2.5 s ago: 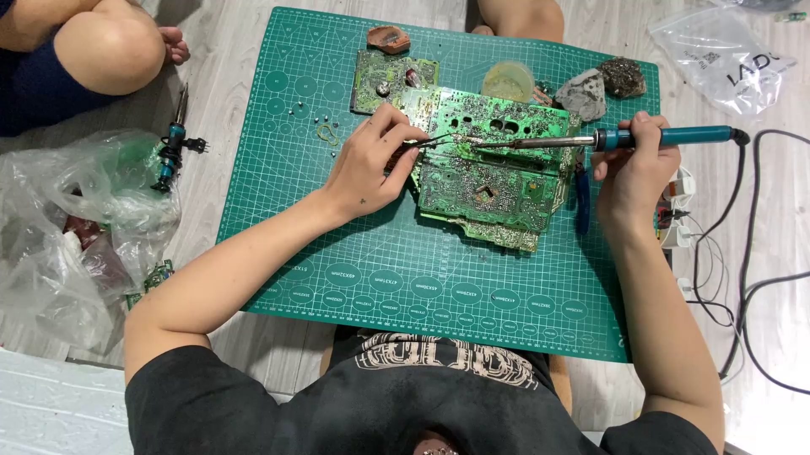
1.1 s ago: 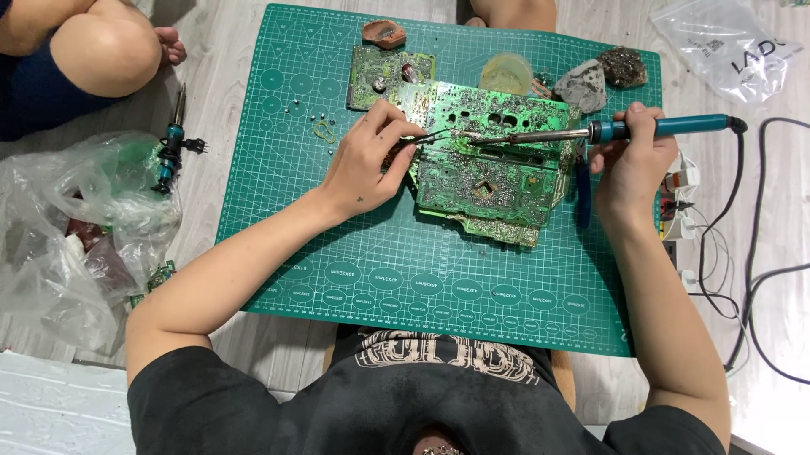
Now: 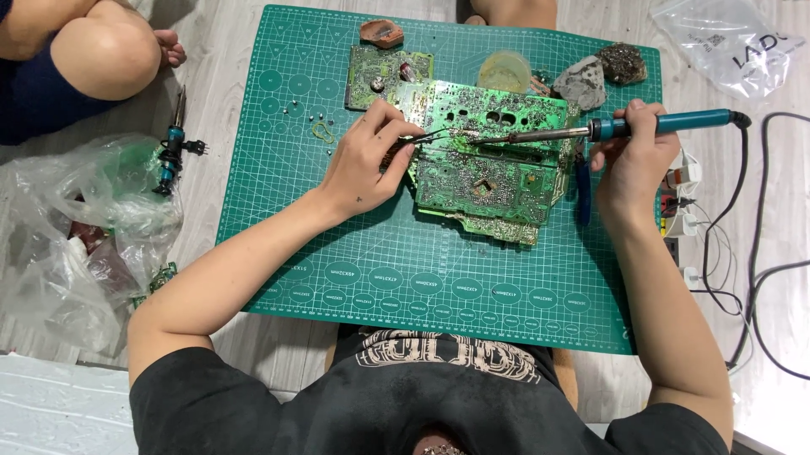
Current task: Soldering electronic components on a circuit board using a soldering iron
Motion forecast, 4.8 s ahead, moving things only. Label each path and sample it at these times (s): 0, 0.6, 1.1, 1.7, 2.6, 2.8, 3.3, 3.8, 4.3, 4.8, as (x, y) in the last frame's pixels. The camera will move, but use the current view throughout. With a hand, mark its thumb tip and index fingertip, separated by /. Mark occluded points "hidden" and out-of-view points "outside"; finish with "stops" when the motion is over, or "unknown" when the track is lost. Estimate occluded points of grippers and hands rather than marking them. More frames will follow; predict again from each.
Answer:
teal-handled soldering iron: (600, 129) (606, 128) (610, 130) (621, 128) (616, 128) (614, 128) (615, 128) (635, 128) (642, 126) (648, 127)
right hand: (640, 102)/(628, 121) (649, 101)/(636, 116) (652, 102)/(639, 118) (663, 103)/(650, 116) (658, 104)/(644, 116) (657, 103)/(641, 117) (658, 102)/(642, 115) (685, 97)/(665, 115) (692, 95)/(670, 112) (699, 99)/(678, 118)

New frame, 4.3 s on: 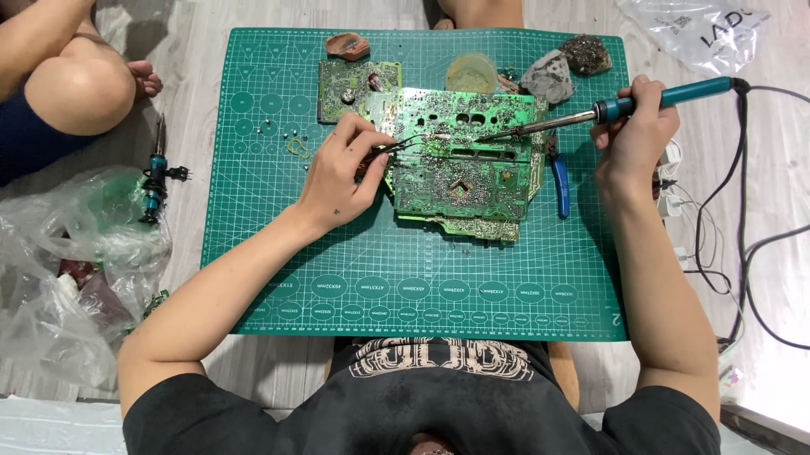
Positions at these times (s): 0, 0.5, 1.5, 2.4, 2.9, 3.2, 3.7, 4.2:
teal-handled soldering iron: (606, 111) (611, 112) (617, 113) (613, 113) (623, 113) (626, 115) (630, 116) (619, 121)
right hand: (650, 76)/(631, 95) (656, 79)/(639, 100) (664, 78)/(649, 92) (645, 72)/(637, 103) (657, 77)/(648, 101) (665, 80)/(654, 99) (669, 82)/(659, 99) (653, 83)/(650, 97)

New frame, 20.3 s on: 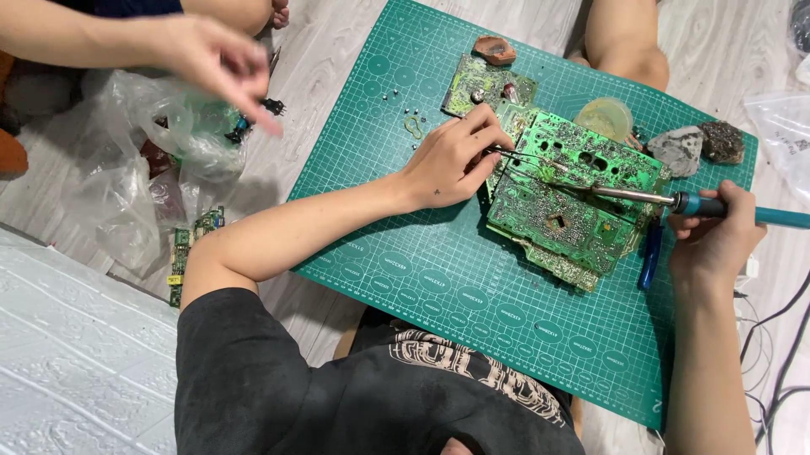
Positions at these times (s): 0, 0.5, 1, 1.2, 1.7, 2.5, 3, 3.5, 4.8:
metal tweezers: (501, 152) (501, 151) (501, 147) (504, 143) (503, 147) (489, 131) (493, 134) (491, 136) (493, 146)
left hand: (495, 155)/(506, 151) (495, 154)/(506, 150) (495, 151)/(508, 145) (493, 150)/(512, 142) (498, 153)/(511, 146) (489, 134)/(501, 129) (489, 136)/(499, 134) (486, 137)/(496, 137) (487, 148)/(493, 146)

